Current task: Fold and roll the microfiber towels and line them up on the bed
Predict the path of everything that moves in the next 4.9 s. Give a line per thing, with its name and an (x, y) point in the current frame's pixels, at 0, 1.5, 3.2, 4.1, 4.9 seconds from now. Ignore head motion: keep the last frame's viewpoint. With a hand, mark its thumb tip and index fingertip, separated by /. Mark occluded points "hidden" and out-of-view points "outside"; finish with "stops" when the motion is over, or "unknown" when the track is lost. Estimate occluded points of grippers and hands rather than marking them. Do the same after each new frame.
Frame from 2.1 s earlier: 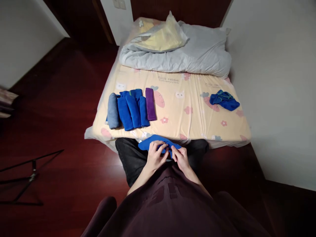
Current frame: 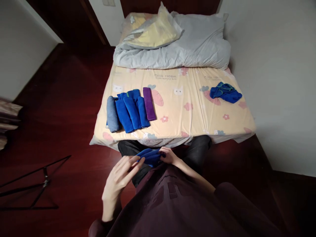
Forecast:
blue microfiber towel: (151, 157) (209, 122) (194, 118) stops
left hand: (134, 167)/(146, 159) (147, 107)/(147, 106) (164, 130)/(165, 130) (185, 122)/(184, 117) (210, 124)/(210, 118)
right hand: (163, 158)/(160, 156) (287, 122)/(282, 121) unknown

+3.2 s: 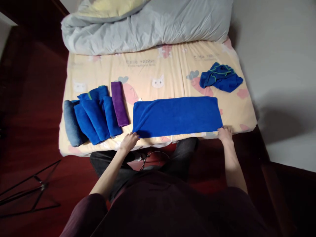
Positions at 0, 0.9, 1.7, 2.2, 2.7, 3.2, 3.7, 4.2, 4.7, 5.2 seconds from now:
left hand: (138, 136)/(141, 135) (167, 122)/(166, 115) (197, 123)/(197, 115) (153, 120)/(148, 113) (177, 121)/(175, 114) (172, 108)/(171, 100) (144, 98)/(143, 98) (141, 97)/(139, 96) (141, 100)/(140, 94) (144, 104)/(138, 99)

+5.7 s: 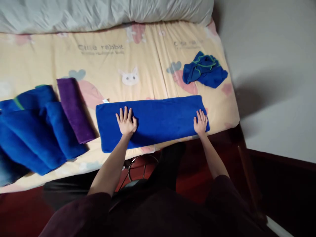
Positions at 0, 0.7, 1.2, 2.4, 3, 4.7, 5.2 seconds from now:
left hand: (135, 117)/(131, 107) (136, 117)/(132, 107) (136, 118)/(132, 107) (118, 139)/(110, 129) (114, 165)/(108, 153) (158, 108)/(160, 102) (161, 101)/(161, 97)
right hand: (196, 117)/(197, 111) (198, 92)/(198, 90) (180, 106)/(180, 98) (200, 120)/(202, 113) (184, 140)/(185, 131) unknown

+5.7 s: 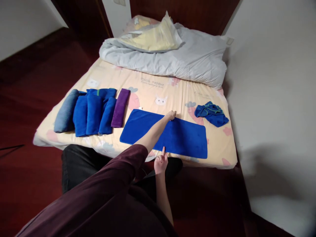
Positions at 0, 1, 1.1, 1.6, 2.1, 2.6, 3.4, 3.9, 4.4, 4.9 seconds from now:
blue microfiber towel: (166, 135) (166, 135) (162, 133) (179, 96) (175, 101) (172, 109) (142, 124) (146, 106) (150, 112) (148, 124)
left hand: (173, 119)/(175, 116) (176, 105)/(178, 105) (175, 98)/(178, 98) (161, 35)/(156, 27) (149, 25)/(147, 12) (137, 45)/(138, 33) (88, 76)/(91, 73) (119, 73)/(118, 71) (122, 121)/(124, 117) (124, 138)/(123, 134)

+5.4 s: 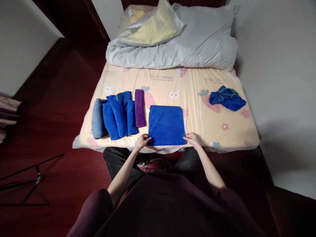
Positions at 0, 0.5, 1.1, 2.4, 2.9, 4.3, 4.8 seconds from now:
left hand: (151, 137)/(149, 135) (152, 111)/(150, 110) (150, 106)/(151, 106) (162, 106)/(159, 100) (157, 125)/(155, 118) (152, 135)/(150, 137) (151, 133)/(150, 137)
right hand: (182, 138)/(186, 136) (179, 115)/(182, 114) (180, 107)/(180, 109) (173, 107)/(176, 101) (176, 121)/(179, 115) (183, 135)/(185, 136) (183, 136)/(184, 138)

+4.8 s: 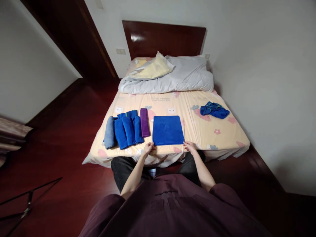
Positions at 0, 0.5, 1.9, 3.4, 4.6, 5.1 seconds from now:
right hand: (183, 142)/(184, 144) (184, 149)/(184, 150) (181, 143)/(183, 143) (182, 143)/(183, 146) (183, 148)/(181, 144) (183, 147)/(181, 143)

